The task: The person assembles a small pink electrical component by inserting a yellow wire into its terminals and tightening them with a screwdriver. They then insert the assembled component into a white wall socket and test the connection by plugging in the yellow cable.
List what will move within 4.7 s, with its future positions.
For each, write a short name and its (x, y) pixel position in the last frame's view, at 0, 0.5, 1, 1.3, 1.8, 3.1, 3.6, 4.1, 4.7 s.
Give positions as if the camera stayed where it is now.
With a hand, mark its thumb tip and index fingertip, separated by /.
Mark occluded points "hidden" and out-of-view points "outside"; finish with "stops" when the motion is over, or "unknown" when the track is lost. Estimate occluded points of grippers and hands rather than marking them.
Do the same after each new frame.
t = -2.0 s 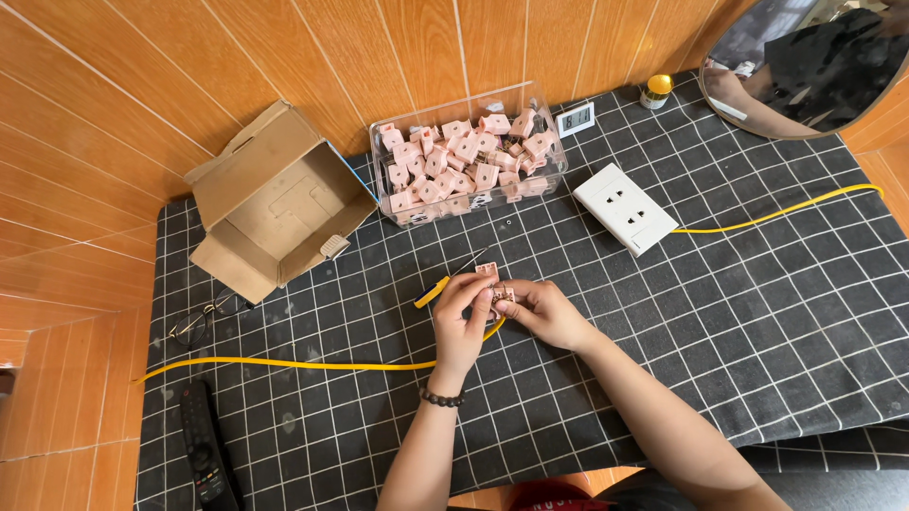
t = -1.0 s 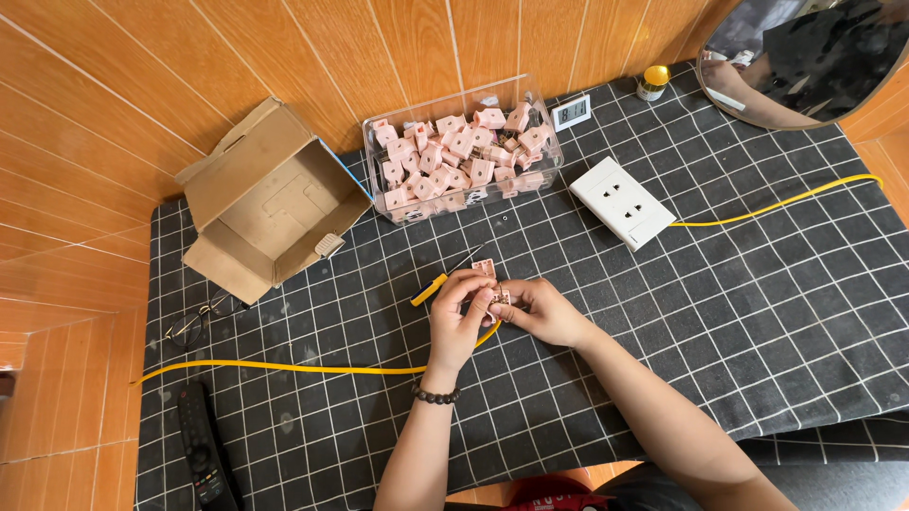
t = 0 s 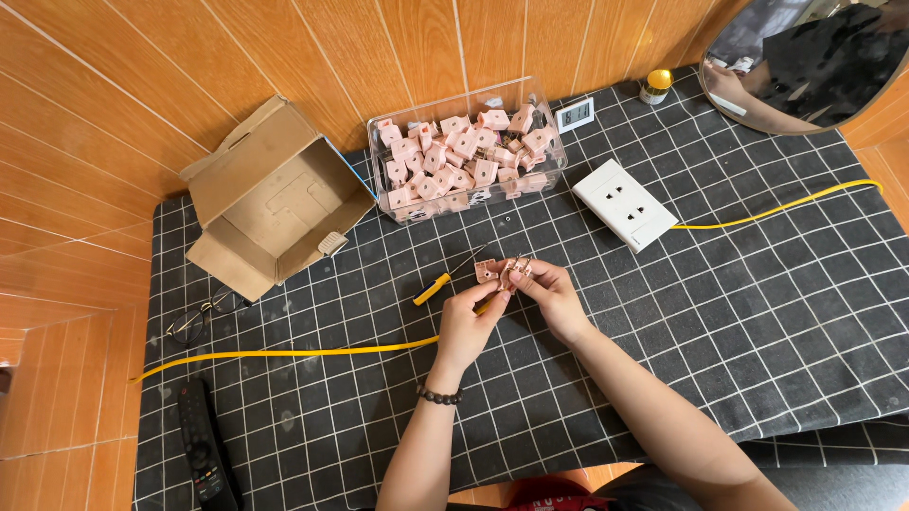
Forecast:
pink plug body with metal prongs: (516, 271) (530, 259) (521, 265) stops
pink plug cover: (486, 271) (486, 271) (486, 269) (484, 270) (480, 272) (511, 284) (510, 281) stops
left hand: (511, 293)/(507, 280) (473, 283)/(477, 271) (495, 309)/(496, 271) (492, 304)/(490, 271) (490, 287)/(481, 263) (515, 304)/(512, 269) (509, 300)/(511, 268) (503, 294)/(506, 263) (504, 295)/(508, 265)

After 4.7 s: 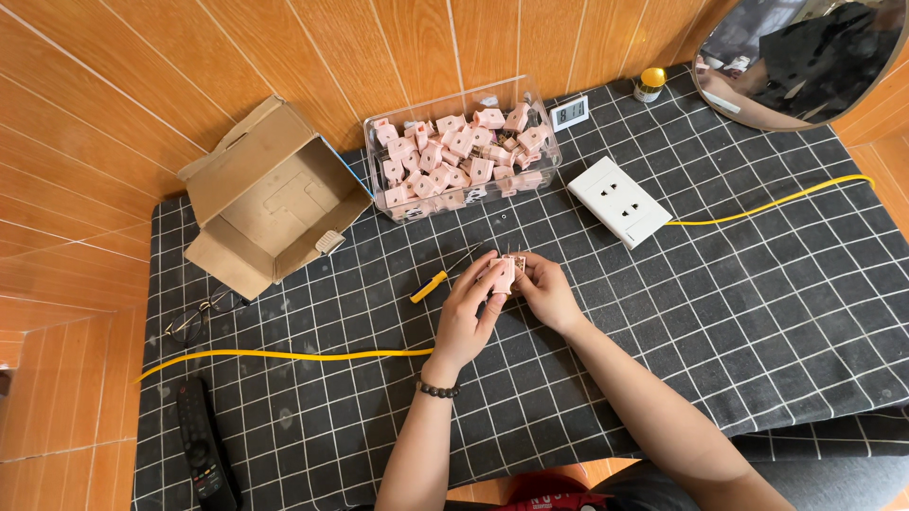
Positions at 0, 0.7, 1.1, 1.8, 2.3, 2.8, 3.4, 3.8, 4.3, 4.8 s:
pink plug body with metal prongs: (516, 267) (516, 269) (515, 272) (512, 270) (514, 270) (488, 303) (475, 296) (483, 300) stops
pink plug cover: (503, 274) (503, 274) (507, 274) (506, 271) (508, 269) (486, 301) (475, 296) (483, 300) stops
yellow plug cable: (334, 356) (334, 358) (335, 358) (335, 357) (336, 357) (326, 373) stops
left hand: (502, 292)/(506, 262) (500, 291)/(506, 262) (501, 291)/(509, 262) (500, 289)/(507, 260) (503, 293)/(512, 263) (499, 296)/(488, 324) (469, 276)/(477, 304) (480, 279)/(484, 310) stops
right hand: (503, 267)/(495, 256) (503, 268)/(493, 259) (502, 271)/(492, 261) (509, 283)/(491, 260) (501, 279)/(493, 258) (488, 320)/(470, 279) (498, 281)/(495, 263) (501, 276)/(504, 275) (492, 289)/(490, 286) (490, 286)/(489, 284)

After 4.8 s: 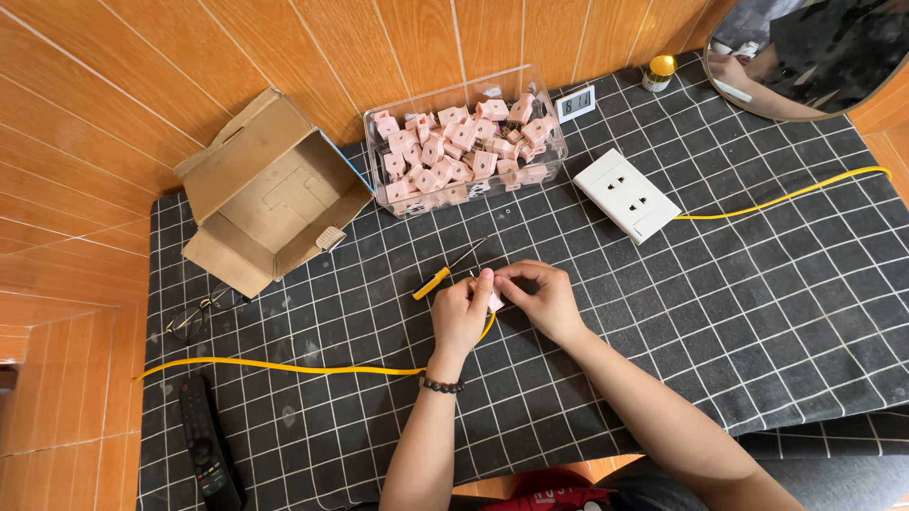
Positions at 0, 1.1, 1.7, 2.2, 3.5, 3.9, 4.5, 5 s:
left hand: (489, 271)/(484, 307) (479, 268)/(488, 294) (477, 268)/(488, 298) (483, 270)/(489, 299) (477, 265)/(490, 288) (477, 266)/(490, 282) (481, 270)/(491, 284) (477, 268)/(494, 299)
right hand: (494, 281)/(493, 279) (484, 296)/(487, 261) (481, 297)/(480, 282) (484, 295)/(482, 284) (493, 301)/(488, 297) (513, 232)/(511, 214) (540, 238)/(544, 239) (487, 284)/(479, 290)

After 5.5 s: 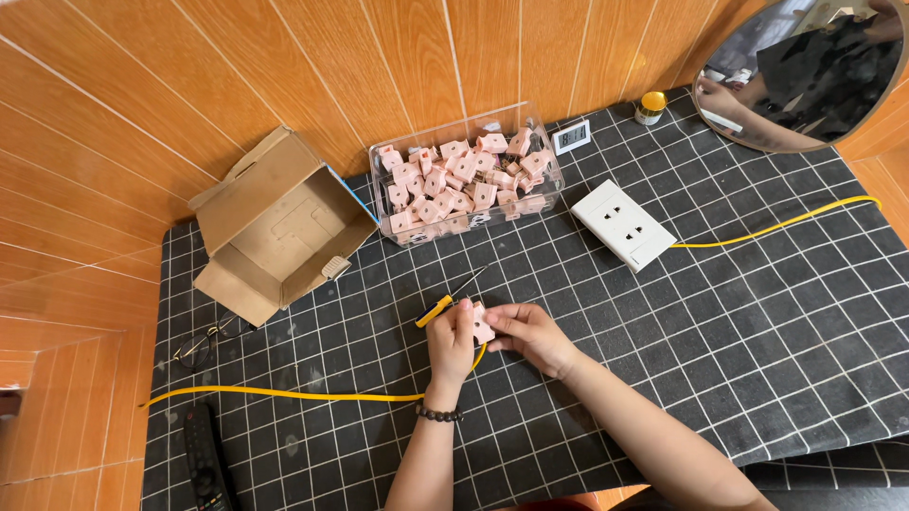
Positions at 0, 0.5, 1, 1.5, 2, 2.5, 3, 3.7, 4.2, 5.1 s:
pink plug body with metal prongs: (480, 324) (485, 319) (485, 315) (534, 265) (538, 260) (536, 262) stops
pink plug cover: (480, 324) (485, 318) (485, 315) (534, 265) (538, 260) (536, 262) (531, 267) stops
yellow plug cable: (324, 396) (327, 396) (327, 396) (345, 372) (348, 363) stops
yellow-handled screwdriver: (442, 305) (442, 305) (442, 305) (453, 291) (469, 309) (477, 315) (474, 311) stops
left hand: (466, 295)/(482, 324) (475, 298)/(487, 312) (465, 297)/(484, 320) (446, 301)/(446, 288) (476, 314)/(469, 299) (488, 318)/(481, 304) (475, 309)/(473, 305) (475, 306)/(480, 294) (478, 306)/(474, 287) (476, 305)/(467, 281)
right hand: (485, 316)/(476, 317) (475, 334)/(475, 319) (477, 331)/(480, 321) (528, 277)/(530, 274) (531, 271)/(534, 267) (529, 274)/(534, 267) (525, 278)/(541, 270) (525, 278)/(542, 274) (526, 276)/(542, 271) (525, 273)/(539, 267)

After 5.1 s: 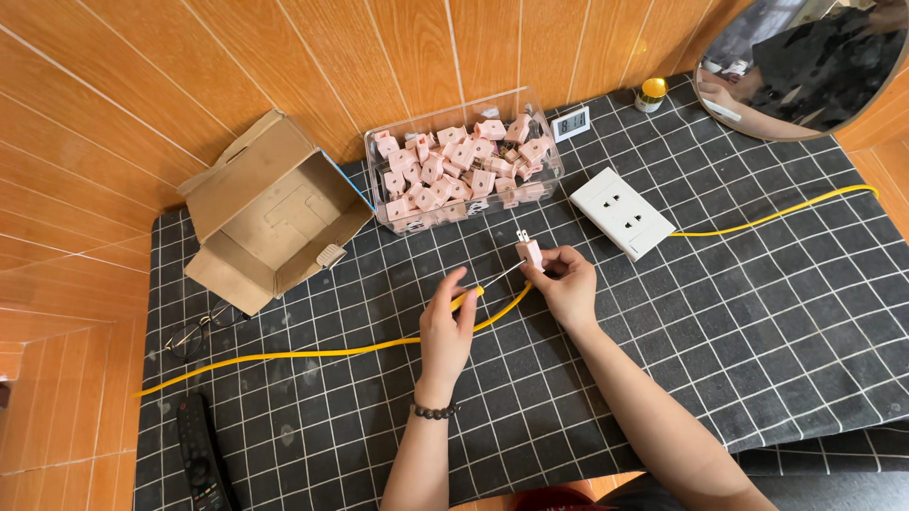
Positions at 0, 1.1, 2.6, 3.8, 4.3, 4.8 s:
pink plug body with metal prongs: (531, 255) (530, 254) (531, 253) (541, 264) (561, 262) (527, 306)
pink plug cover: (528, 255) (527, 254) (528, 253) (541, 264) (561, 262) (527, 306)
yellow plug cable: (342, 352) (342, 353) (341, 354) (349, 354) (354, 360) (341, 400)
yellow-handled screwdriver: (472, 295) (472, 293) (476, 289) (441, 287) (438, 295) (438, 295)
left hand: (474, 293)/(464, 269) (475, 294)/(466, 274) (478, 297)/(487, 285) (445, 292)/(442, 280) (559, 348)/(566, 342) (527, 323)/(529, 305)
right hand: (524, 261)/(537, 256) (521, 262)/(535, 252) (523, 261)/(535, 253) (543, 245)/(529, 256) (571, 246)/(548, 239) (522, 265)/(520, 295)

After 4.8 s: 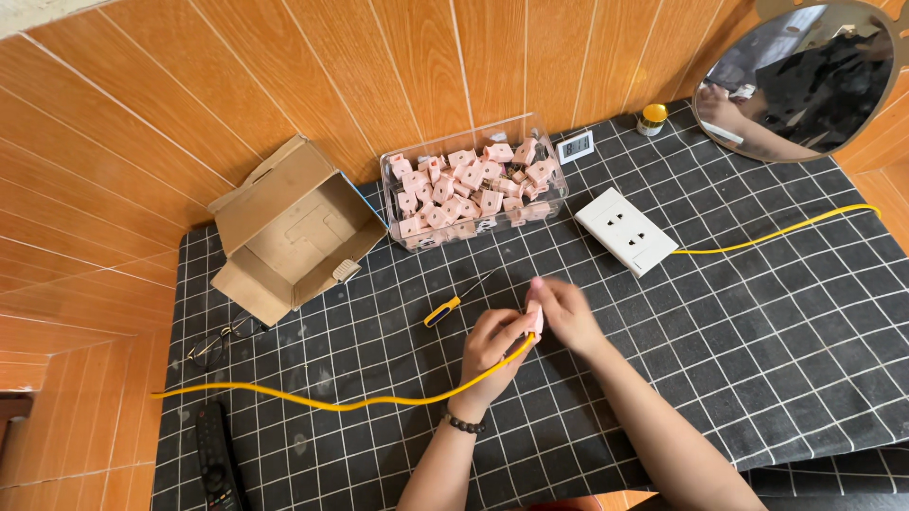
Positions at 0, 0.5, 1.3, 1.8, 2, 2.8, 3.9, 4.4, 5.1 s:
pink plug body with metal prongs: (534, 318) (523, 316) (498, 301) (504, 307) stops
pink plug cover: (534, 318) (523, 316) (498, 301) (504, 307) stops
yellow plug cable: (355, 406) (350, 412) (335, 375) stops
white socket with yellow cord: (626, 230) (604, 234) (521, 307) stops
left hand: (534, 333)/(535, 315) (527, 330)/(525, 307) (515, 311)/(506, 295) (527, 343)/(498, 279) (527, 345)/(496, 278) (529, 344)/(505, 288) (528, 342)/(497, 279) stops
right hand: (529, 279)/(528, 309) (590, 259)/(636, 210) (515, 345)/(514, 273) (523, 344)/(516, 271) (521, 345)/(524, 268) (524, 345)/(516, 282) (524, 345)/(517, 279) (523, 345)/(518, 278) (525, 345)/(520, 272)

